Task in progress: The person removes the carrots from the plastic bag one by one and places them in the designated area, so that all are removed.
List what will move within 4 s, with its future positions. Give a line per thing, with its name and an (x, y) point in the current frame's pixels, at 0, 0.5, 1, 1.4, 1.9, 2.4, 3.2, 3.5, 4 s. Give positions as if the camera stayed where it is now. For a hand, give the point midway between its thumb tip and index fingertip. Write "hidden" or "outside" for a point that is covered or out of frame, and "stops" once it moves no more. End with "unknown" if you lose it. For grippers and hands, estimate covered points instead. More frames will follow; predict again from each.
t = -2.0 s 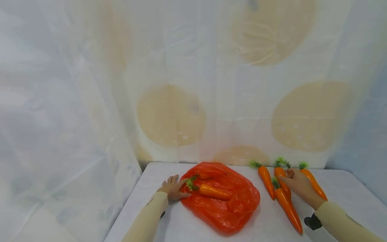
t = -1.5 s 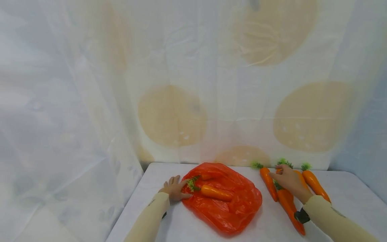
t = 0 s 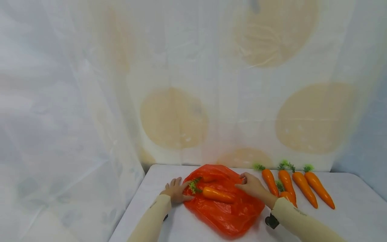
orange carrot with green leaves: (217, 195) (217, 195) (217, 195) (216, 195) (216, 196) (217, 192) (232, 179) (239, 172) hidden
right hand: (238, 183) (233, 186) (225, 189) (220, 194) (216, 200) (218, 195) (233, 183) (240, 177) unknown

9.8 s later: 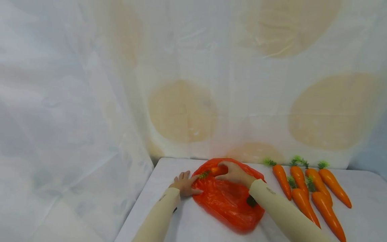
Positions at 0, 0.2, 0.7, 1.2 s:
right hand: (217, 172) (219, 170) (221, 178) (221, 174)

